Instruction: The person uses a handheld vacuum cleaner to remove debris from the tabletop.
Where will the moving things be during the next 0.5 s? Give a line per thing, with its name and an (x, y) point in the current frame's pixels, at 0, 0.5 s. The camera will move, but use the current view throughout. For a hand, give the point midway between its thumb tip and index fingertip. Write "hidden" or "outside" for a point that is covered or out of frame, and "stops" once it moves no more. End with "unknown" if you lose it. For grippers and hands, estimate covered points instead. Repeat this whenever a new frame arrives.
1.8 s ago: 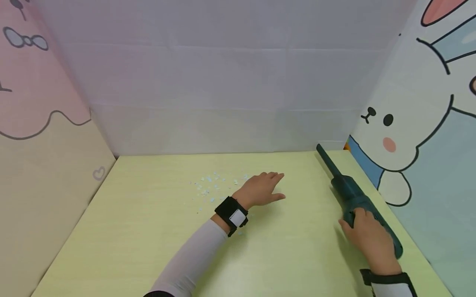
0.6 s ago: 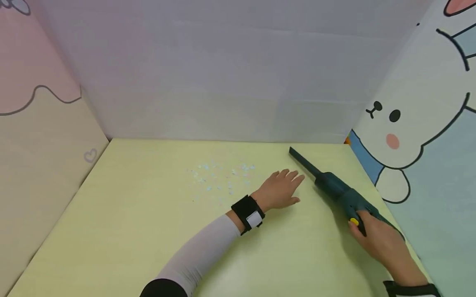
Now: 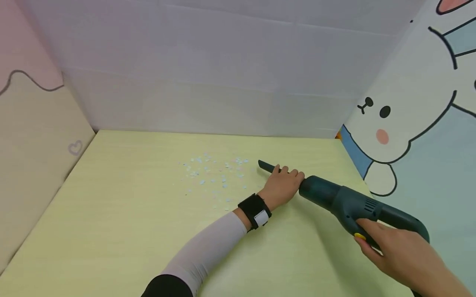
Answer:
dark green handheld vacuum cleaner: (344, 202) (359, 208)
left hand: (298, 180) (310, 189)
right hand: (353, 238) (375, 237)

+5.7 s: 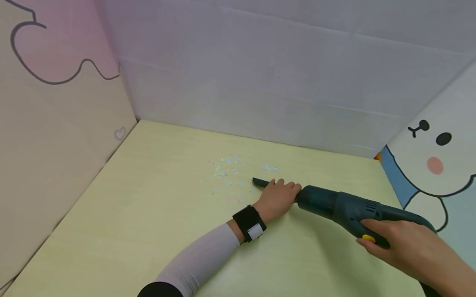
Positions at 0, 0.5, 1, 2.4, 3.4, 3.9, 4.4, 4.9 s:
dark green handheld vacuum cleaner: (344, 208) (336, 203) (329, 194) (321, 192) (321, 196) (321, 200) (322, 202) (315, 200)
left hand: (296, 194) (290, 191) (287, 181) (280, 180) (277, 185) (276, 189) (274, 191) (270, 191)
right hand: (357, 240) (348, 233) (340, 223) (331, 219) (330, 225) (332, 231) (332, 233) (325, 230)

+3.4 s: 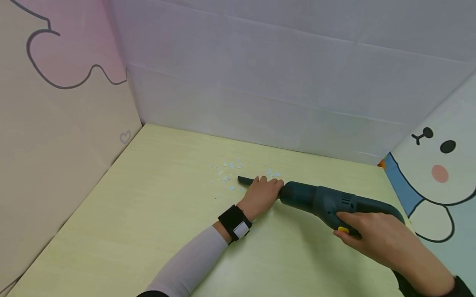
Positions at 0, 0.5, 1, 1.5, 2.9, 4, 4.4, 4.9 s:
dark green handheld vacuum cleaner: (323, 201) (323, 205) (324, 207) (317, 205) (304, 191) (295, 182) (291, 180) (287, 182)
left hand: (279, 189) (278, 194) (276, 196) (272, 195) (264, 185) (258, 178) (255, 176) (250, 178)
right hand: (332, 231) (334, 237) (334, 238) (327, 235) (315, 219) (305, 206) (301, 203) (297, 204)

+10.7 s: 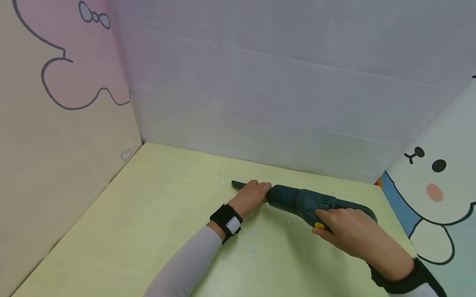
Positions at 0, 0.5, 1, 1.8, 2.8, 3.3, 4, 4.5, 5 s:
dark green handheld vacuum cleaner: (303, 201) (295, 197) (289, 195) (315, 204) (304, 197) (310, 198) (300, 196) (324, 211) (331, 213)
left hand: (267, 195) (261, 191) (257, 189) (279, 196) (272, 191) (278, 191) (269, 188) (285, 200) (292, 200)
right hand: (314, 230) (307, 225) (302, 222) (324, 233) (314, 225) (318, 223) (311, 222) (331, 237) (338, 240)

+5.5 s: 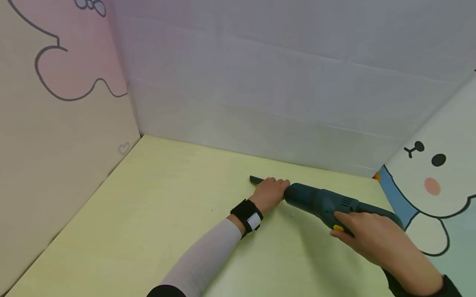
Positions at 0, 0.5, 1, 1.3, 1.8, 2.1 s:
dark green handheld vacuum cleaner: (321, 203) (331, 213) (333, 220) (330, 223) (319, 221) (314, 219)
left hand: (285, 191) (285, 203) (283, 215) (279, 220) (268, 217) (264, 214)
right hand: (330, 231) (345, 239) (350, 249) (349, 253) (337, 252) (331, 249)

